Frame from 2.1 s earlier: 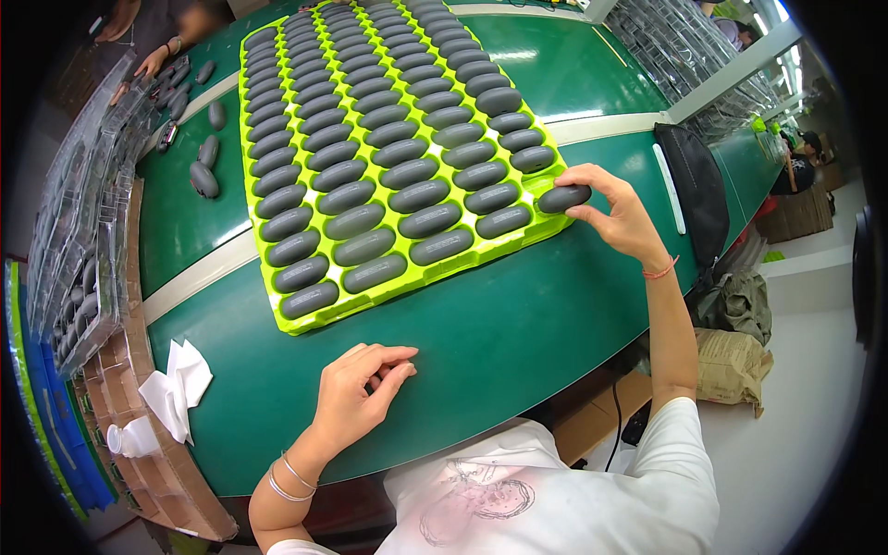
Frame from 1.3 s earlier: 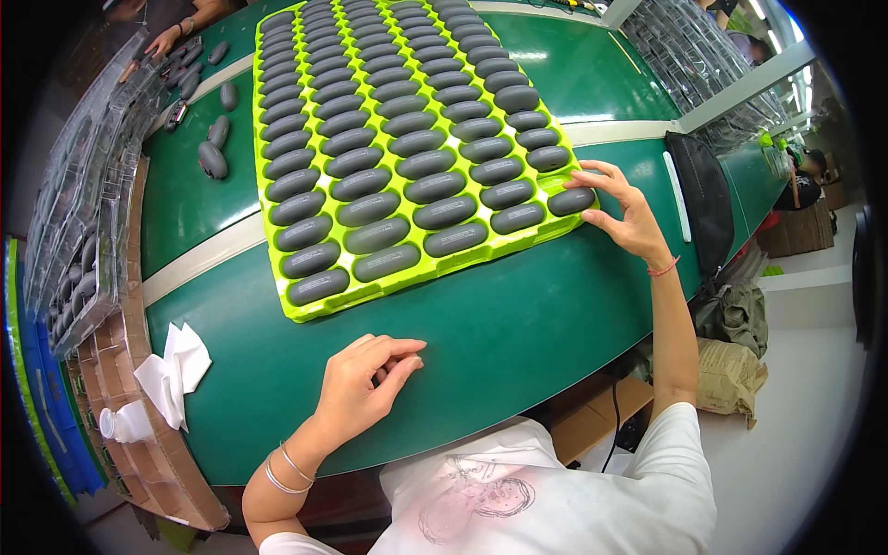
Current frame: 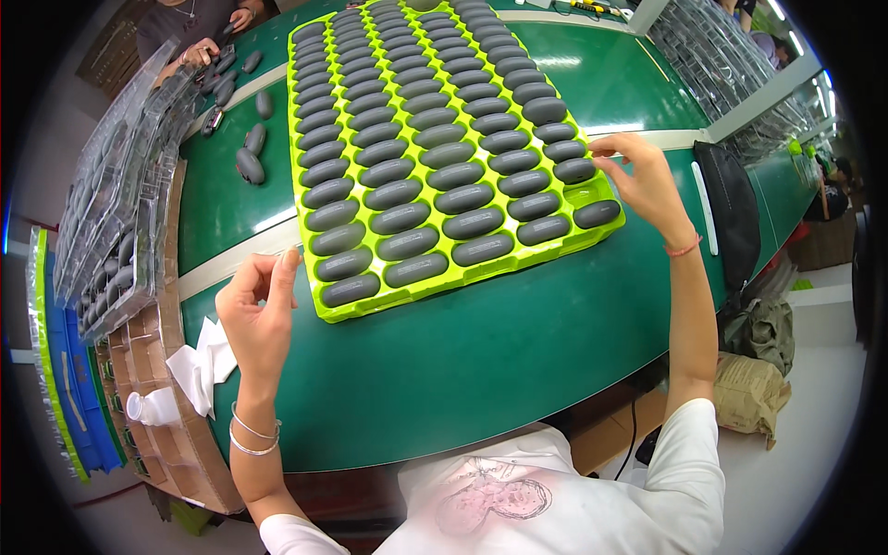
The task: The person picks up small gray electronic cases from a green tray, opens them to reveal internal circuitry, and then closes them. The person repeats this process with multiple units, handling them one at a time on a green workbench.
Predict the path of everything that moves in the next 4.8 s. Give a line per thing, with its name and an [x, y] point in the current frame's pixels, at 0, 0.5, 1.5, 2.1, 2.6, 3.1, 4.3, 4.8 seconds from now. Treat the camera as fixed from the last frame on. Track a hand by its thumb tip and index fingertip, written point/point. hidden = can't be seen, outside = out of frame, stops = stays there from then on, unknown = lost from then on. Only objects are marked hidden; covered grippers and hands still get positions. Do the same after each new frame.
gray lidded earbud case insert with circuitry: [250, 166] [241, 164] [420, 330] [428, 353] [434, 358] [434, 355] [431, 341] [434, 333]
left hand: [292, 259]/[294, 273] [258, 163]/[220, 165] [402, 341]/[403, 307] [381, 356]/[400, 327] [388, 357]/[406, 334] [382, 344]/[407, 332] [390, 338]/[399, 323] [414, 351]/[404, 321]
right hand: [600, 159]/[595, 145] [571, 185]/[571, 167] [443, 349]/[427, 317] [458, 377]/[448, 340] [461, 389]/[453, 348] [466, 398]/[463, 351] [461, 376]/[467, 341] [460, 356]/[470, 329]

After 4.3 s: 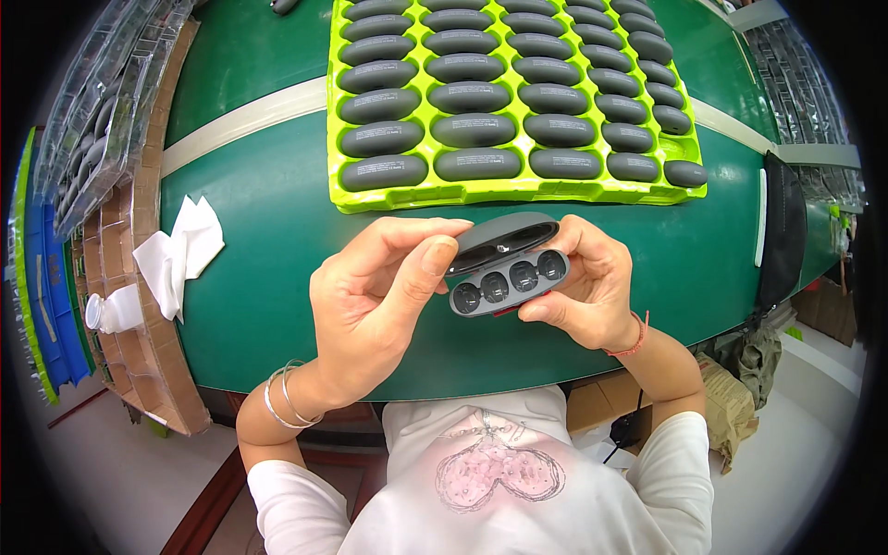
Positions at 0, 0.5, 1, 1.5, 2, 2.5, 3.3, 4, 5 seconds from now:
gray lidded earbud case insert with circuitry: [506, 265] [512, 255] [507, 252] [511, 278] [506, 292] [513, 292] [521, 271] [497, 254] [496, 257]
left hand: [446, 248]/[457, 228] [473, 273]/[467, 227] [496, 292]/[490, 226] [460, 293]/[476, 280] [463, 297]/[472, 287] [465, 295]/[478, 276] [473, 305]/[473, 252] [468, 261]/[466, 230] [469, 277]/[473, 201]
right hand: [519, 318]/[539, 274] [527, 293]/[546, 259] [533, 270]/[528, 233] [513, 330]/[505, 228] [502, 329]/[502, 266] [507, 335]/[508, 249] [519, 301]/[512, 260] [523, 266]/[489, 248] [515, 275]/[544, 244]

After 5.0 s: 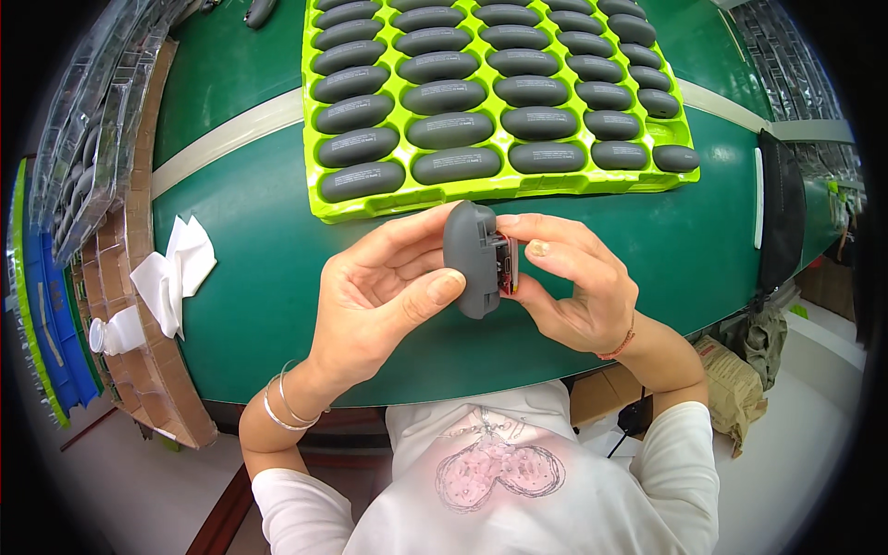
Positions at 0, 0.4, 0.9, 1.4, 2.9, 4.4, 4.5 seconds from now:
gray lidded earbud case insert with circuitry: [477, 259] [475, 261] [451, 259] [453, 252] [434, 242] [472, 280] [472, 280]
gray earbud case bottom shell: [658, 103] [658, 103] [658, 103] [653, 106] [533, 234] [523, 263] [523, 263]
left hand: [450, 282]/[451, 204] [445, 282]/[453, 211] [441, 282]/[455, 212] [450, 263]/[459, 214] [419, 246]/[432, 200] [421, 285]/[429, 281] [423, 287]/[431, 283]
right hand: [500, 275]/[523, 245] [497, 277]/[519, 247] [542, 229]/[555, 171] [658, 115]/[655, 88] [553, 248]/[536, 185] [510, 291]/[518, 233] [511, 290]/[518, 233]

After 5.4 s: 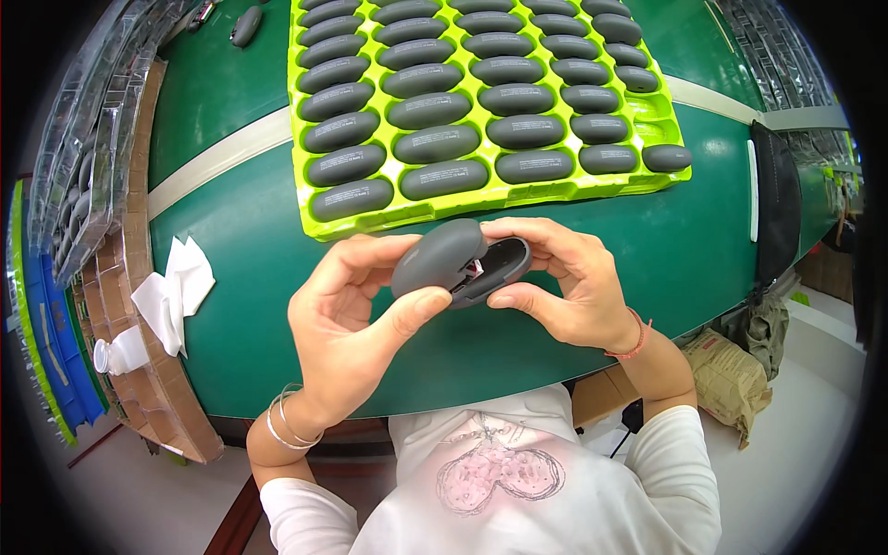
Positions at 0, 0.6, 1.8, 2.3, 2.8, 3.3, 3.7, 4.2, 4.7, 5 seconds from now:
gray lidded earbud case insert with circuitry: [440, 261] [460, 265] [465, 275] [486, 254] [483, 265] [480, 280] [477, 284] [481, 320] [473, 323] [474, 299]
gray earbud case bottom shell: [491, 273] [490, 274] [486, 286] [491, 286] [487, 296] [485, 310] [482, 313] [487, 345] [480, 346] [480, 328]
left hand: [442, 304]/[413, 246] [452, 298]/[435, 249] [452, 304]/[441, 264] [476, 302]/[457, 240] [481, 312]/[461, 250] [479, 325]/[460, 256] [478, 330]/[463, 262] [480, 346]/[461, 298] [478, 342]/[458, 300] [482, 339]/[456, 280]
right hand: [493, 300]/[486, 229] [488, 304]/[480, 221] [483, 304]/[473, 234] [500, 293]/[501, 215] [496, 320]/[503, 231] [501, 348]/[493, 248] [497, 354]/[482, 255] [493, 372]/[477, 285] [490, 379]/[476, 287] [496, 376]/[481, 257]

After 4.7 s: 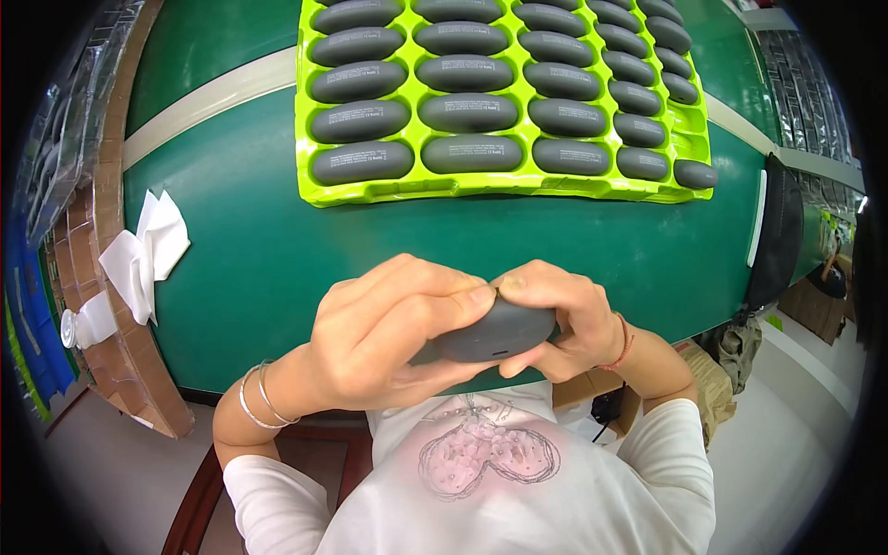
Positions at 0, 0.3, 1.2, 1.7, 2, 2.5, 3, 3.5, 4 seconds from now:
gray lidded earbud case insert with circuitry: [490, 319] [495, 293] [510, 298] [502, 304] [521, 268] [514, 260] [509, 274] [514, 255] [520, 253]
gray earbud case bottom shell: [495, 345] [497, 326] [513, 332] [505, 322] [523, 296] [515, 287] [513, 302] [525, 296] [527, 295]
left hand: [489, 338]/[483, 296] [492, 333]/[488, 276] [509, 341]/[524, 279] [501, 342]/[516, 271] [499, 317]/[503, 244] [490, 308]/[486, 238] [482, 297]/[488, 235] [480, 302]/[448, 206] [493, 325]/[482, 276]
right hand: [497, 377]/[500, 281] [505, 376]/[510, 249] [550, 278]/[475, 238] [558, 307]/[459, 273] [592, 268]/[480, 224] [552, 279]/[503, 249] [515, 321]/[503, 262] [539, 308]/[500, 249] [561, 293]/[504, 234]

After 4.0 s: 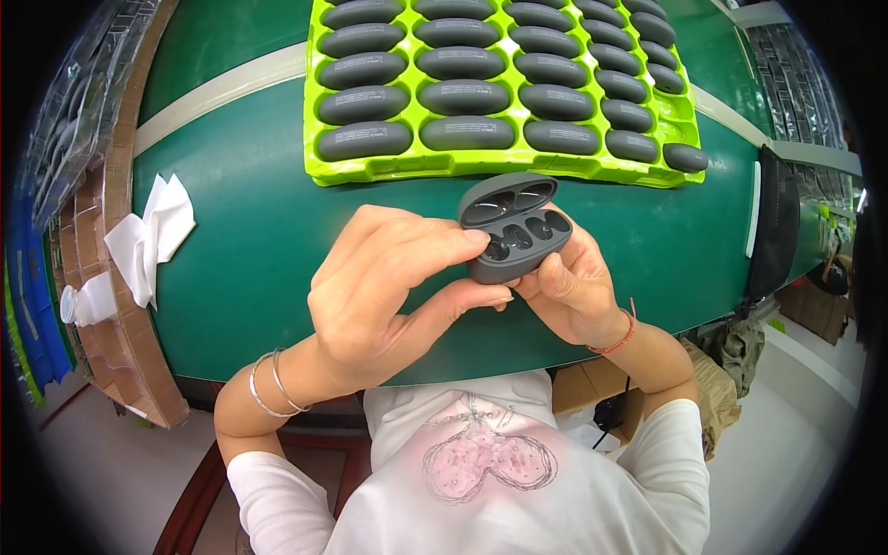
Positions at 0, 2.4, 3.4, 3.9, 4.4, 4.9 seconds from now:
gray lidded earbud case insert with circuitry: [513, 222] [509, 224] [520, 244] [510, 235] [508, 230] [501, 229]
gray earbud case bottom shell: [522, 264] [510, 267] [516, 272] [502, 272] stops
right hand: [555, 259]/[498, 210] [530, 277]/[496, 218] [517, 265]/[505, 219] [535, 253]/[489, 223] [550, 245]/[492, 236] [500, 293]/[487, 246]

